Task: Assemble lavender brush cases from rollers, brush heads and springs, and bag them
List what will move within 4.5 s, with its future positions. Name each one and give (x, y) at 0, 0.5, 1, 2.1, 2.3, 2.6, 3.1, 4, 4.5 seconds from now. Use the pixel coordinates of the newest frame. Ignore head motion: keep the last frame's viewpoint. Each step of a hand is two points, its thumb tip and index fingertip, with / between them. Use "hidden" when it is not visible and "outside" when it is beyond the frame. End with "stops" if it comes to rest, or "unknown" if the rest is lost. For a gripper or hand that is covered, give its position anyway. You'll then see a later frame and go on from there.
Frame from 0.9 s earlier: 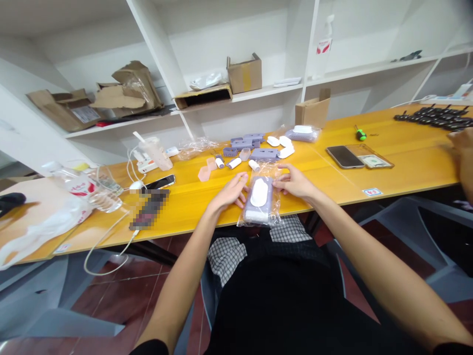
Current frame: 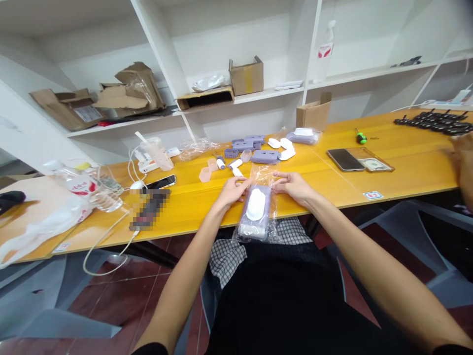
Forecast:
clear bag with lavender brush case: (256, 210) (263, 210) (267, 211) (267, 206) (269, 206) (269, 205) (271, 205) (264, 182) (257, 180)
left hand: (253, 180)/(249, 182) (248, 180)/(247, 177) (247, 181)/(251, 182) (249, 186)/(258, 183) (250, 191)/(263, 183) (251, 195)/(258, 176) (251, 194)/(264, 180) (243, 181)/(245, 179) (245, 196)/(246, 172)
right hand: (271, 188)/(269, 175) (275, 184)/(274, 174) (274, 178)/(274, 177) (273, 185)/(272, 179) (274, 186)/(271, 183) (274, 186)/(269, 187) (275, 189)/(267, 187) (284, 182)/(287, 185) (271, 186)/(273, 170)

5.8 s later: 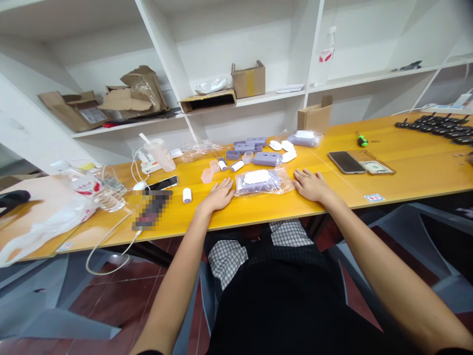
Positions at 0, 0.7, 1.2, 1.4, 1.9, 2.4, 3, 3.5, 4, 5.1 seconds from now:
clear bag with lavender brush case: (259, 181) (257, 182) (260, 184) (264, 182) (312, 155) (304, 147) stops
lavender brush case body: (267, 159) (267, 159) (267, 159) (267, 159) (267, 159) (267, 159) (267, 159) (267, 159) (267, 159) (264, 178)
left hand: (235, 191)/(234, 181) (246, 196)/(244, 175) (249, 199)/(249, 176) (250, 199)/(249, 175) (251, 197)/(251, 185) unknown
right hand: (293, 180)/(292, 174) (276, 186)/(270, 176) (270, 196)/(267, 173) (278, 191)/(272, 172) (319, 164)/(329, 157) (304, 155)/(317, 141) (270, 192)/(272, 179) (269, 192)/(271, 179) (269, 190)/(270, 180) (267, 187)/(263, 169)

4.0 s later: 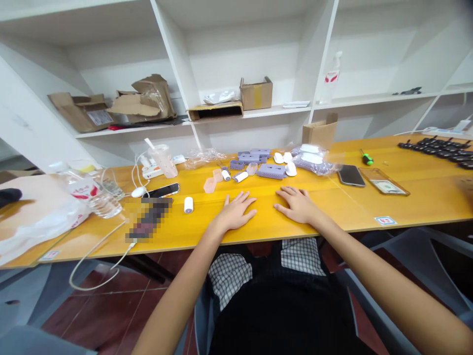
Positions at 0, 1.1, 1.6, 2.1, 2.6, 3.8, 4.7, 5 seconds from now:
lavender brush case body: (271, 172) (269, 190) (273, 199) stops
white roller with lavender ends: (188, 204) (188, 204) (188, 203) (186, 205) (252, 202) stops
left hand: (257, 211)/(256, 200) (254, 213)/(254, 201) (192, 213)/(197, 195) (192, 212)/(194, 201) (252, 212)/(257, 198) (253, 215)/(258, 195) (253, 214)/(253, 192) (253, 213)/(254, 193)
right hand: (275, 204)/(275, 193) (272, 201)/(269, 182) (280, 208)/(271, 195) stops

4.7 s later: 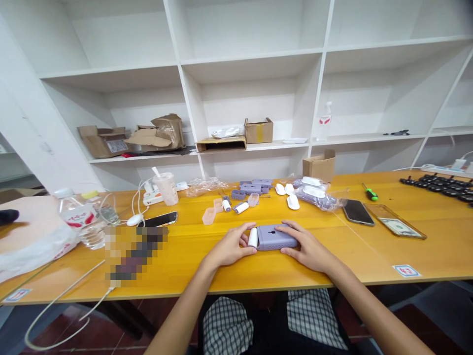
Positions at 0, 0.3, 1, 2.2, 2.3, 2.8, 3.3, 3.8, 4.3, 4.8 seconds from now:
left hand: (256, 253)/(256, 227) (256, 252)/(256, 228) (256, 253)/(254, 241) (254, 257)/(254, 239) (254, 257)/(254, 240) (254, 251)/(254, 240) (257, 255)/(261, 231) stops

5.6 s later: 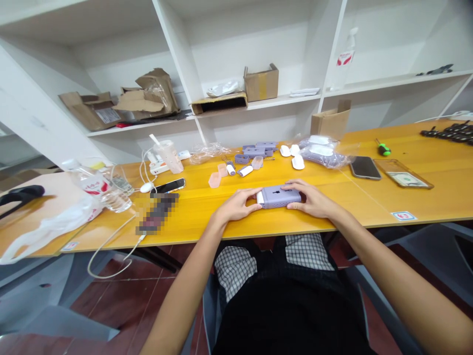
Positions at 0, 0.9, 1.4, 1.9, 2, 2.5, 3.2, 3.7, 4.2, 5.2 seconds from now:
left hand: (261, 207)/(266, 189) (253, 203)/(262, 188) (260, 200)/(256, 195) (258, 193)/(263, 179) (257, 193)/(263, 181) (253, 189)/(248, 205) (250, 198)/(263, 184) (246, 199)/(252, 203) (249, 199)/(257, 199) (245, 197)/(255, 198)

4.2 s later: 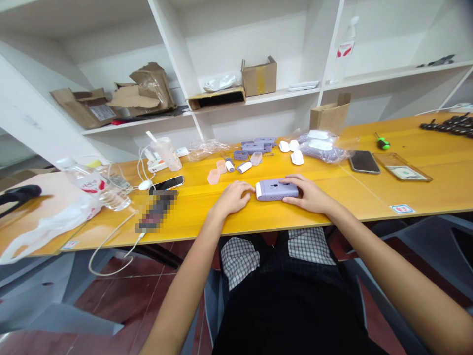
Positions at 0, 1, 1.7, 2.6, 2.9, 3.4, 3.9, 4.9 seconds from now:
translucent pink cap: (214, 177) (214, 177) hidden (244, 191) (244, 190) (247, 185) (257, 191) (255, 190)
left hand: (248, 195)/(256, 195) (245, 194)/(255, 194) (229, 183)/(228, 171) (244, 193)/(248, 185) (248, 201)/(244, 175) (246, 196)/(250, 172) (259, 204)/(264, 183) (257, 202)/(258, 182)

